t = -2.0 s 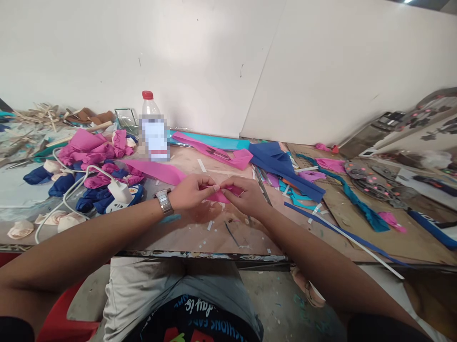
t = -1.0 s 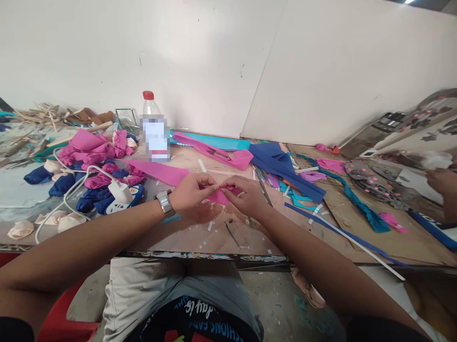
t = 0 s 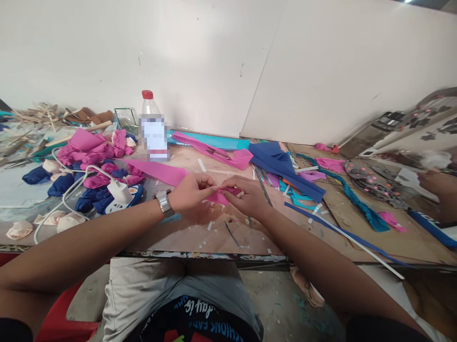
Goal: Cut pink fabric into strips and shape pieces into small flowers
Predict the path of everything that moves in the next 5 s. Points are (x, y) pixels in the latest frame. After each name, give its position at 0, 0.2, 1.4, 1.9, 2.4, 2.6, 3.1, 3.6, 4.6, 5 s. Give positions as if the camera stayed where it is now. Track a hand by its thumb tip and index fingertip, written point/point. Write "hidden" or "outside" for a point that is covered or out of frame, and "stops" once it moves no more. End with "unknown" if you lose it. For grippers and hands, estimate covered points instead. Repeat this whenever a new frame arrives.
left hand: (222, 188)/(218, 194) (222, 187)/(218, 194) (220, 186)/(218, 189) (218, 188)/(216, 188) (219, 191)/(218, 191) (218, 191)/(217, 191) (217, 190)/(215, 191) (217, 192)/(217, 193) (216, 188)/(205, 199) (218, 189)/(209, 199)

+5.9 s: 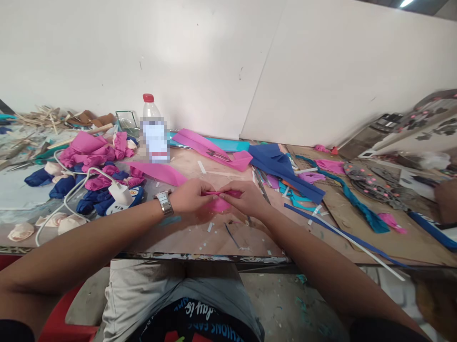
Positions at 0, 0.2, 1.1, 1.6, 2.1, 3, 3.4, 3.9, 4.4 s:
left hand: (219, 197)/(211, 203) (219, 196)/(213, 203) (221, 194)/(215, 201) (220, 194)/(214, 200) (221, 193)/(215, 199) (218, 190)/(215, 193) stops

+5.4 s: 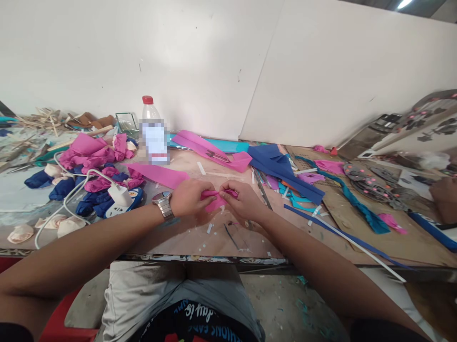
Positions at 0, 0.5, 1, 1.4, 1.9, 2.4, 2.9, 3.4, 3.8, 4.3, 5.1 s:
right hand: (221, 193)/(221, 195) (220, 194)/(218, 194) (220, 194)/(220, 196) (221, 192)/(220, 195) (223, 194)/(224, 196) (220, 196)/(219, 197) (223, 194)/(222, 195) (223, 193)/(222, 193) (226, 185)/(220, 186) (219, 194)/(217, 195) (220, 197)/(215, 195)

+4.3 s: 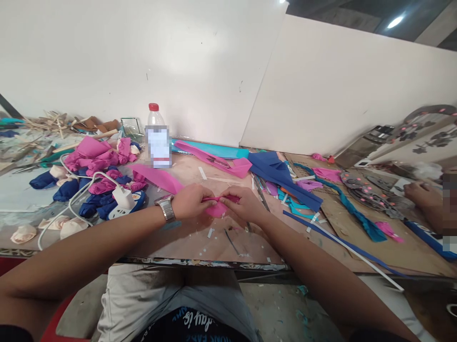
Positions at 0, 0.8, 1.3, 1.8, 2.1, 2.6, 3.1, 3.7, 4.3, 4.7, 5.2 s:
left hand: (219, 201)/(206, 208) (212, 204)/(212, 210) (214, 202)/(208, 208) (210, 205)/(208, 211) (212, 205)/(209, 211) (214, 203)/(211, 210) (212, 205)/(209, 210) (215, 208)/(206, 212) (210, 205)/(210, 208) (217, 201)/(211, 208) (219, 201)/(212, 207)

